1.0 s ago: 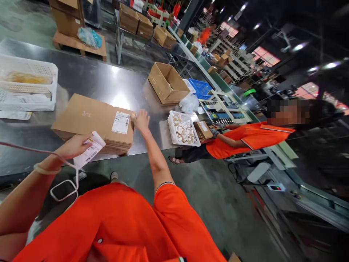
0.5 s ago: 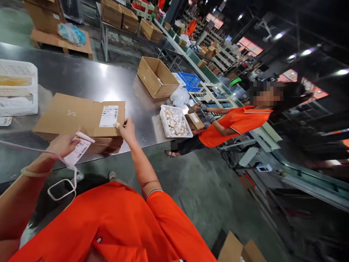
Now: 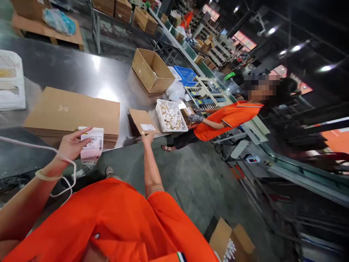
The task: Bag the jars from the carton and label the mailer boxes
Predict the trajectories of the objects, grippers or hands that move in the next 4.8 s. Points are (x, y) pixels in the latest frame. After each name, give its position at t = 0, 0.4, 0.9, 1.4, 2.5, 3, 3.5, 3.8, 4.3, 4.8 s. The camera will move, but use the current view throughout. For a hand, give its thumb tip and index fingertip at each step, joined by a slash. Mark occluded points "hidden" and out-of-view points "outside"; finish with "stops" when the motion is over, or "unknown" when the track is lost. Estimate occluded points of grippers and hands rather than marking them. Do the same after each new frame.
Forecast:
strip of white shipping labels: (92, 143) (98, 139) (100, 139) (97, 134) (89, 146) (84, 146) (91, 146) (86, 145) (88, 160) (93, 150)
flat brown mailer box: (75, 112) (75, 112) (75, 112) (75, 112) (80, 112) (77, 109) (147, 117) (146, 124) stops
left hand: (97, 139)/(91, 127) (105, 136)/(100, 125) (107, 136)/(102, 130) (103, 133)/(96, 126) (92, 138)/(91, 131) (86, 137)/(85, 127) (97, 153)/(94, 146) (84, 145)/(77, 134) (81, 158)/(70, 147) (99, 150)/(93, 143)
right hand: (144, 126)/(145, 125) (101, 134)/(103, 130) (108, 136)/(103, 136) (102, 133)/(99, 135) (123, 107)/(122, 104) (114, 115)/(119, 115) (151, 126)/(155, 125) (93, 158)/(98, 154) (86, 153)/(90, 151) (95, 146)/(95, 146)

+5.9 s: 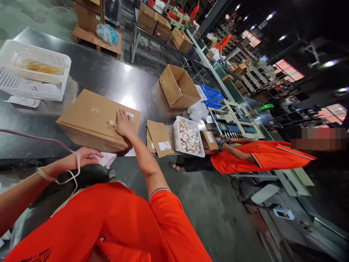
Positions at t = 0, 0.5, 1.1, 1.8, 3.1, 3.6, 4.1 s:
strip of white shipping labels: (106, 159) (99, 150) (100, 150) (89, 158) (100, 165) (96, 154) (101, 160)
flat brown mailer box: (99, 116) (104, 115) (160, 138) (161, 138) (161, 138) (161, 138) hidden
white shipping label: (128, 117) (126, 121) (161, 146) (163, 147) (163, 147) (163, 147) hidden
left hand: (102, 161)/(102, 159) (99, 147)/(102, 134) (101, 159)/(99, 147) (92, 166)/(87, 146) (102, 161)/(103, 159) (99, 145)/(102, 137) (102, 167)/(104, 153)
right hand: (113, 120)/(118, 111) (134, 129)/(137, 130) (145, 146)/(151, 143) (94, 155)/(98, 155) (115, 120)/(119, 112) (134, 130)/(136, 130) unknown

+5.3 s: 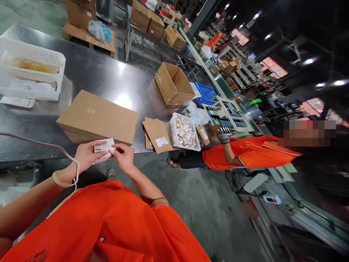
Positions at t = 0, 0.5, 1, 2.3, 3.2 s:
strip of white shipping labels: (104, 149) (112, 147) (106, 160) hidden (106, 152)
white shipping label: hidden (124, 119) (125, 118) (163, 145) (163, 145)
left hand: (112, 153)/(107, 144) (117, 151)/(116, 150) (106, 160)/(106, 158) unknown
right hand: (106, 147)/(110, 150) (132, 112)/(131, 113) (116, 120)/(120, 109) (111, 163)/(115, 160) (111, 150)/(112, 151)

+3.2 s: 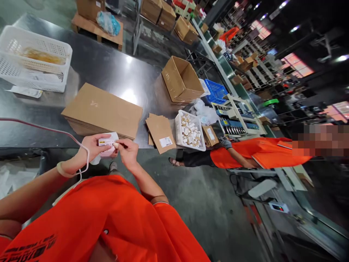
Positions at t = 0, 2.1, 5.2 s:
strip of white shipping labels: (107, 145) (109, 149) (111, 156)
flat brown mailer box: hidden (105, 110) (150, 83)
left hand: (115, 147)/(110, 137) (109, 153)/(107, 137) (120, 151)/(124, 149)
right hand: (112, 143)/(113, 145) (122, 152)/(126, 149) (161, 98)/(162, 100)

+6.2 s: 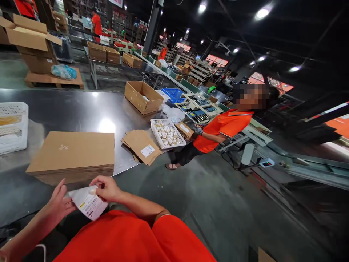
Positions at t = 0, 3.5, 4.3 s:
strip of white shipping labels: (89, 202) hidden (84, 191)
flat brown mailer box: (74, 151) (140, 149) (138, 148)
right hand: (83, 195)/(88, 188) (127, 163)/(130, 159) (84, 182)/(88, 179)

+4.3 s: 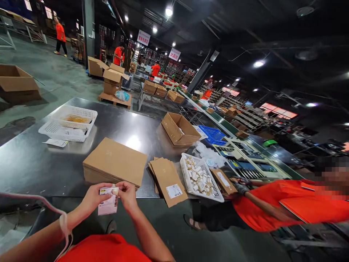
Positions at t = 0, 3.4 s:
flat brown mailer box: (117, 161) (172, 181)
right hand: (111, 190)/(114, 190) (153, 185)/(158, 183)

